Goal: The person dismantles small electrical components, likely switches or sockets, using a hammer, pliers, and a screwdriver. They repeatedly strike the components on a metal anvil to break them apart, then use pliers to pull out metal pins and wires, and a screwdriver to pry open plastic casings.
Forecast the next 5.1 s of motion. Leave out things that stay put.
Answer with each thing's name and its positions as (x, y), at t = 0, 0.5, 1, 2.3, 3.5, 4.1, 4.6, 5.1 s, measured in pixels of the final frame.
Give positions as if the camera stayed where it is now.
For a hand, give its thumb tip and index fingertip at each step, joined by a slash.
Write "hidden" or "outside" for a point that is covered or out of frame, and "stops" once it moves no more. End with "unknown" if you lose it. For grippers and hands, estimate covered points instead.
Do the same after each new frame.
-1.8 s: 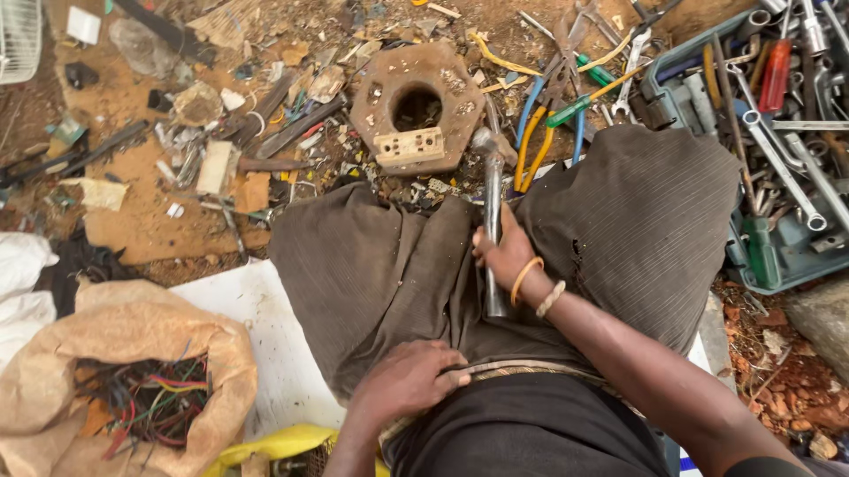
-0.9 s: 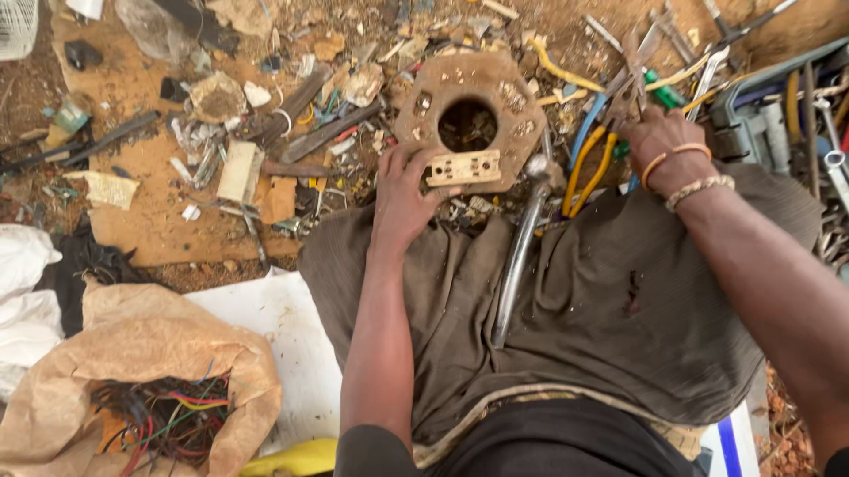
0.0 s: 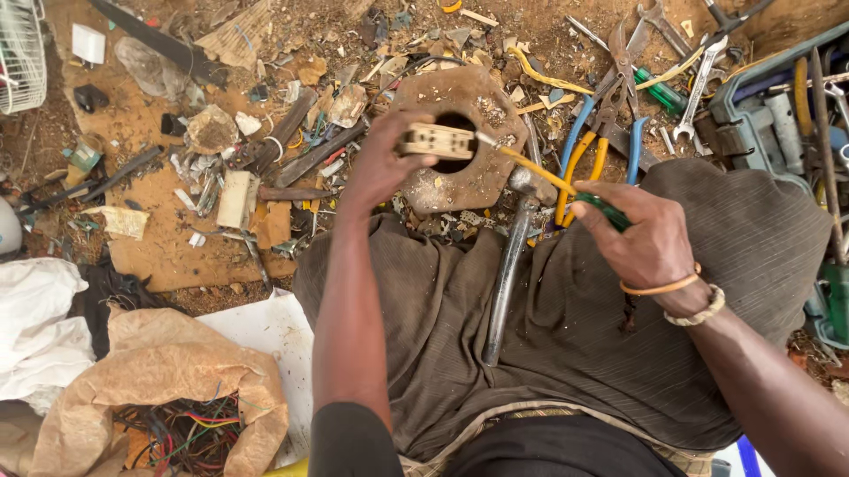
steel hammer: (512, 258) (512, 258) (512, 258) (512, 258) (512, 258) (512, 258) (537, 255) (515, 245)
screwdriver with green handle and yellow shaft: (557, 183) (528, 203) (526, 231) (509, 222) (492, 183) (593, 121) (590, 133) (590, 133)
cream plastic socket block: (439, 142) (411, 165) (421, 176) (434, 182) (426, 175) (430, 155) (437, 157) (446, 154)
left hand: (436, 166)/(433, 121) (361, 132)/(387, 143) (375, 137)/(400, 148) (404, 152)/(417, 161) (379, 138)/(408, 147) (387, 119)/(406, 130) (439, 186)/(422, 143) (448, 187)/(429, 144)
right hand: (576, 209)/(580, 184) (549, 225)/(552, 201) (558, 253)/(560, 230) (530, 239)/(528, 221) (596, 200)/(535, 168) (564, 198)/(595, 189) (529, 215)/(528, 218) (510, 216)/(509, 209)

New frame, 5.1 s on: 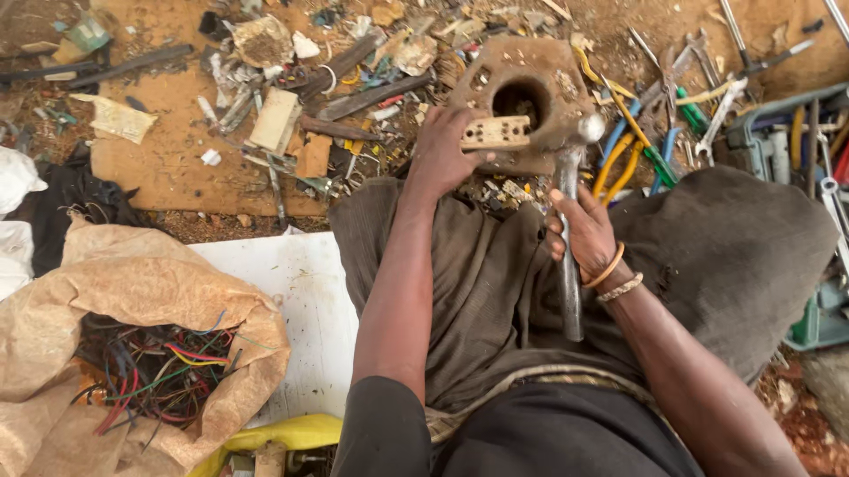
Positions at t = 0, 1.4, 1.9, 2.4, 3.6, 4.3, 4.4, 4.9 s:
steel hammer: (568, 219) (577, 215) (583, 220) (610, 170) (630, 243) (614, 237) (607, 236) (604, 254)
left hand: (493, 163)/(485, 119) (530, 113)/(519, 76) (545, 128)/(542, 84) (542, 133)/(549, 96) (456, 103)/(457, 83) (500, 145)/(506, 138) (468, 165)/(479, 154) (271, 446)/(257, 445)
right hand: (555, 197)/(550, 192) (576, 191)/(557, 204) (579, 184)/(565, 193) (605, 167)/(603, 167) (614, 221)/(614, 221) (631, 276)/(626, 240) (637, 277)/(636, 246) (525, 210)/(528, 193)

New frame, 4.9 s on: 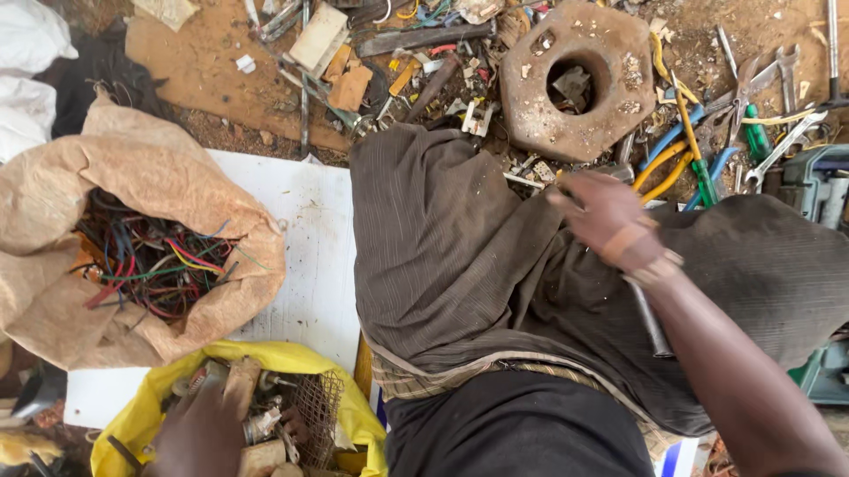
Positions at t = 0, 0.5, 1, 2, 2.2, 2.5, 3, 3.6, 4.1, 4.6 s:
small cream casing fragment: hidden (558, 167) (603, 166) (644, 160) (698, 164) (692, 161) (698, 167) (705, 176) (697, 181) (704, 183)
large cream casing fragment: (476, 118) (472, 115) (468, 112) (589, 137) (686, 115) (672, 119) (685, 152) (680, 134) (668, 147) (678, 148)
jagged cream socket fragment: hidden hidden hidden hidden hidden hidden (621, 90) (748, 147) (739, 152) (749, 154)
left hand: (247, 362)/(233, 358) (501, 106)/(467, 81) (468, 138)/(464, 92) (552, 119)/(562, 96) (540, 100)/(543, 99) (541, 97)/(543, 103) (610, 108)/(602, 93) (563, 111)/(565, 112) (562, 122)/(569, 127) (546, 77)/(557, 69)
right hand: (551, 197)/(559, 179) (562, 184)/(558, 165) (632, 152)/(605, 153) (615, 156)/(638, 144) (689, 143)/(695, 139) (684, 145)/(692, 135) (733, 147)/(680, 125) (740, 161)/(717, 133) (730, 171)/(709, 146) (737, 175)/(721, 146)

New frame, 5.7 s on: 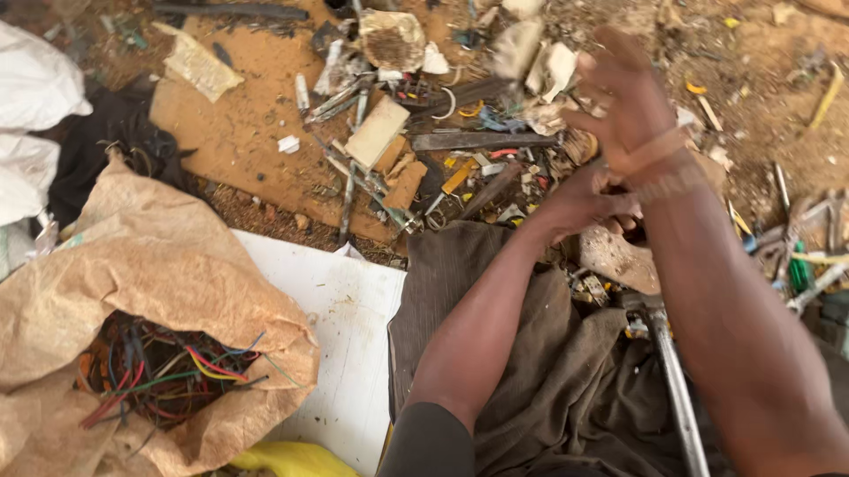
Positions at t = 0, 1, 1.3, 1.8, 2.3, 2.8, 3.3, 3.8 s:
steel hammer: (673, 378) (673, 378) (673, 378) (653, 372) (639, 367) (619, 344) (671, 390) (661, 312)
small white terminal piece with metal contact: hidden (794, 435) (799, 420) (690, 310) (594, 241) (592, 241) (604, 241) (610, 241)
left hand: (636, 205)/(638, 185) (753, 435)/(795, 416) (752, 414)/(774, 390) (679, 313)/(674, 283) (584, 247)/(595, 219) (581, 254)/(583, 217) (587, 249)/(586, 225) (585, 238)/(592, 226)
right hand: (596, 61)/(602, 27) (749, 414)/(765, 373) (767, 402)/(797, 364) (669, 313)/(693, 286) (616, 351)/(646, 324) (619, 318)/(611, 307) (658, 370)/(656, 335) (638, 315)/(678, 277)

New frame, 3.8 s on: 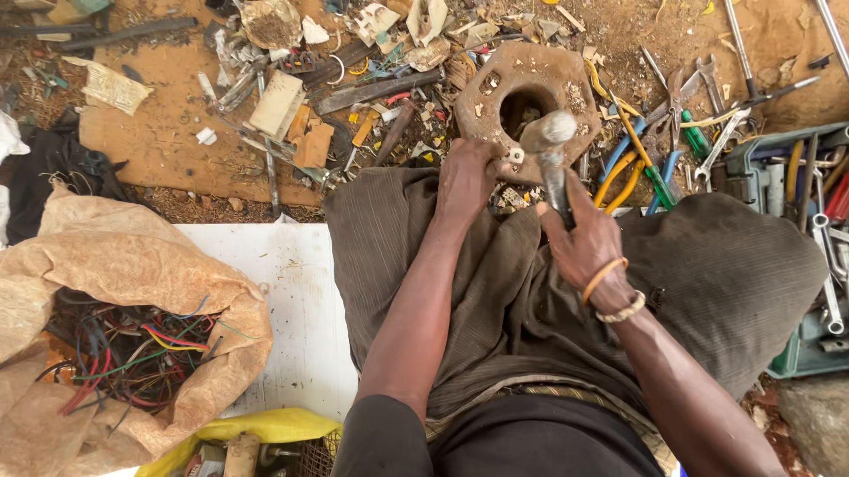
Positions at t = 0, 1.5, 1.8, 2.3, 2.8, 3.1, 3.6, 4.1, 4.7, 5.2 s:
steel hammer: (558, 196) (552, 186) (558, 188) (580, 185) (557, 196) (563, 198) (585, 232) (585, 229) (586, 188) (586, 188)
small white terminal piece with metal contact: (515, 155) (506, 144) (506, 144) (506, 144) (506, 144) hidden hidden hidden (497, 170) (512, 159)
left hand: (498, 161)/(501, 149) (484, 151)/(489, 146) (486, 152)/(491, 144) (490, 151)/(490, 145) (484, 153)/(489, 146) (487, 154)/(488, 149) (493, 159)/(498, 134) (393, 120)/(384, 112) (504, 170)/(498, 153) (508, 167)/(506, 151)
right hand: (544, 207)/(573, 165) (542, 196)/(573, 153) (550, 198)/(576, 158) (564, 190)/(596, 152) (543, 202)/(572, 160) (551, 201)/(587, 158) (575, 208)/(567, 202) (591, 191)/(588, 179) (517, 168)/(503, 152) (524, 167)/(518, 154)

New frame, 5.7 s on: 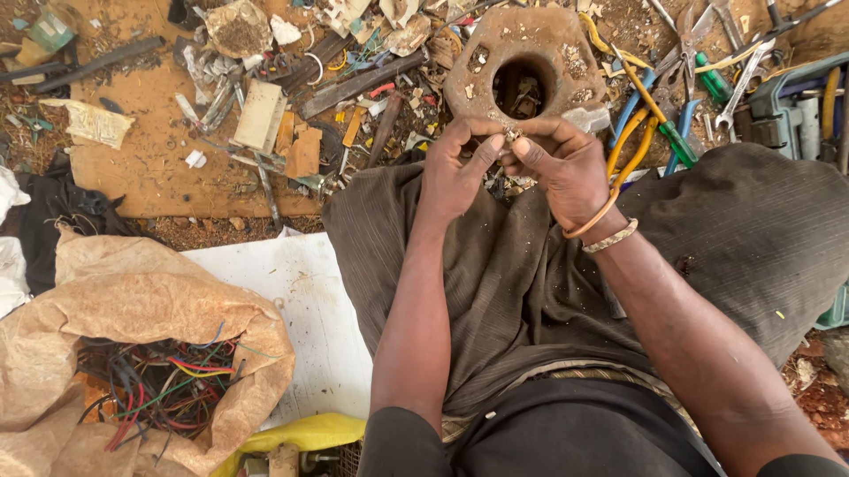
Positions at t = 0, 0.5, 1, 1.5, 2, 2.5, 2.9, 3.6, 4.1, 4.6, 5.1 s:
steel hammer: (597, 212) (597, 212) (592, 204) (587, 209) (586, 210) (574, 202) (536, 167) (547, 154) (544, 156) (571, 212) (577, 230)
small white terminal piece with metal contact: (511, 136) (487, 135) (469, 126) (465, 123) (474, 123) (469, 131) (471, 133) (473, 126) (486, 129) (500, 132) (500, 128)
left hand: (499, 140)/(501, 129) (490, 129)/(488, 121) (463, 131)/(463, 109) (466, 131)/(458, 115) (474, 133)/(465, 110) (467, 144)/(460, 118) (473, 140)/(458, 120) (459, 138)/(457, 112) (473, 134)/(460, 112) (496, 144)/(492, 117) (491, 142)/(488, 114)
right hand: (524, 143)/(519, 130) (532, 142)/(540, 109) (584, 174)/(597, 157) (572, 192)/(559, 192) (569, 183)/(562, 187) (556, 185)/(557, 181) (527, 184)/(541, 143) (543, 175)/(559, 126) (541, 179)/(550, 147) (552, 156)/(557, 137) (514, 128)/(509, 120)

